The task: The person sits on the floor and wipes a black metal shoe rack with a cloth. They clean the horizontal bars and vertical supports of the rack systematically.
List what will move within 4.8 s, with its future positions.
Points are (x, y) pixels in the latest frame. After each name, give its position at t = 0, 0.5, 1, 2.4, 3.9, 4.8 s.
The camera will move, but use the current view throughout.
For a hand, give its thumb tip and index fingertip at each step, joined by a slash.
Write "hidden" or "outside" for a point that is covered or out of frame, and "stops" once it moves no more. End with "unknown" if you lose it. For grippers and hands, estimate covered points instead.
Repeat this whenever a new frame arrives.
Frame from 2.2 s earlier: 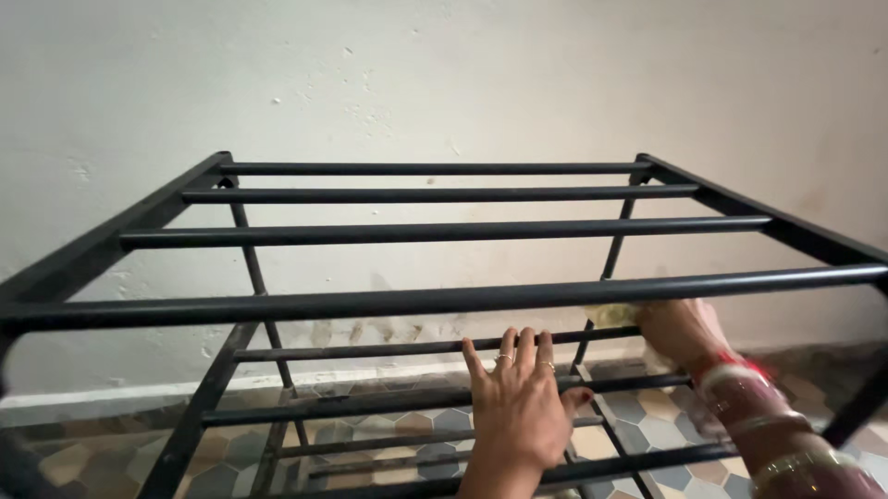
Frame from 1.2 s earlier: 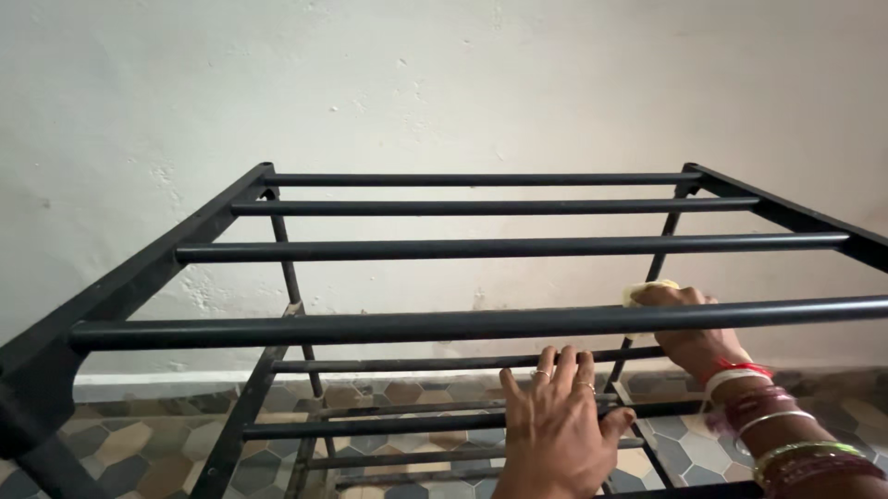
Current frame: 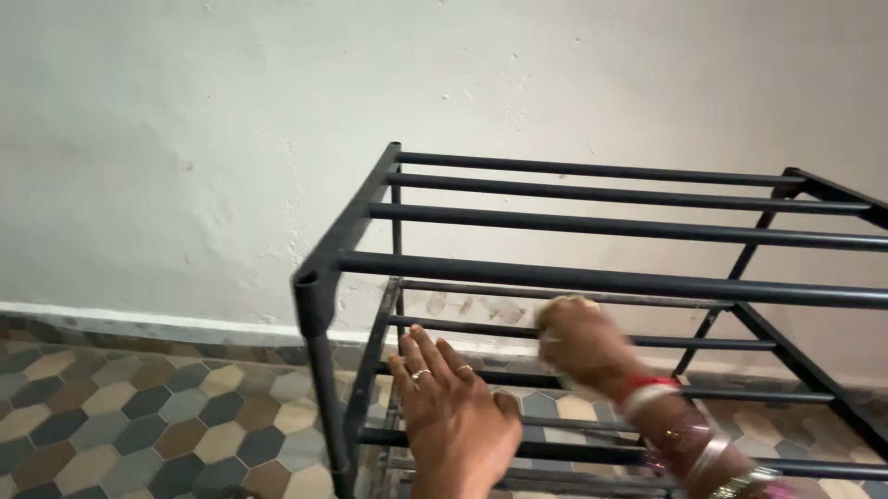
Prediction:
pale yellow cloth: (559, 313) (482, 306) (642, 346) (431, 312) (366, 275) (355, 262)
left hand: (497, 390)/(432, 341) (490, 393)/(438, 338) (488, 384)/(434, 333) (478, 379)/(449, 364) (417, 347)/(394, 345) (416, 341)/(393, 342)
right hand: (537, 354)/(537, 327) (462, 339)/(466, 305) (646, 348)/(634, 323) (451, 306)/(435, 295) (371, 295)/(383, 290) (354, 278)/(356, 263)

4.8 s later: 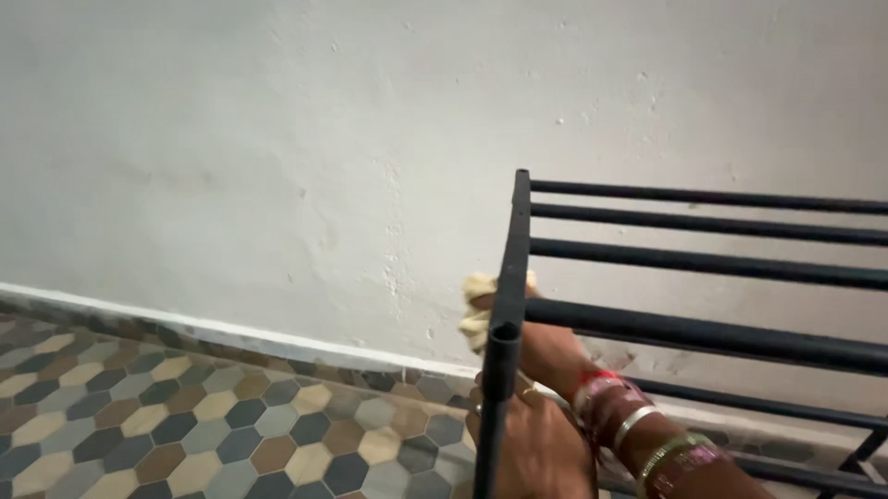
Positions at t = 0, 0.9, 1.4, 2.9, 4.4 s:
pale yellow cloth: (481, 305) (625, 358) (592, 358) (534, 332) (753, 345)
left hand: (543, 398)/(515, 394) (562, 401)/(507, 349) (562, 406)/(536, 390) (603, 413)/(558, 352) (881, 473)/(795, 394)
right hand: (481, 322)/(481, 306) (646, 362)/(658, 349) (501, 333)/(509, 324) (560, 328)/(562, 319) (755, 374)/(743, 371)

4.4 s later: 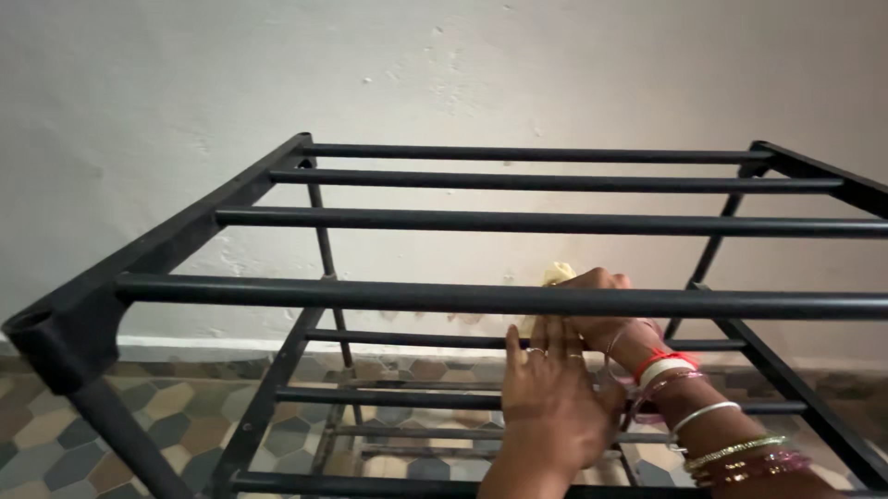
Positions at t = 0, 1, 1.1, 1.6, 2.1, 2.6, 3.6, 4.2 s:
pale yellow cloth: (558, 277) (724, 325) (741, 333) (666, 319) (672, 306) (719, 323) outside outside
left hand: (615, 372)/(568, 316) (615, 380)/(573, 322) (616, 381)/(576, 324) (621, 377)/(575, 324) (610, 371)/(571, 320) (612, 371)/(573, 317) outside/(547, 490) outside/(489, 448)
right hand: (559, 303)/(552, 302) (723, 315)/(719, 303) (715, 314)/(709, 302) (614, 297)/(601, 287) (671, 296)/(671, 293) (746, 332)/(731, 316) (599, 484)/(564, 418) (546, 470)/(516, 472)

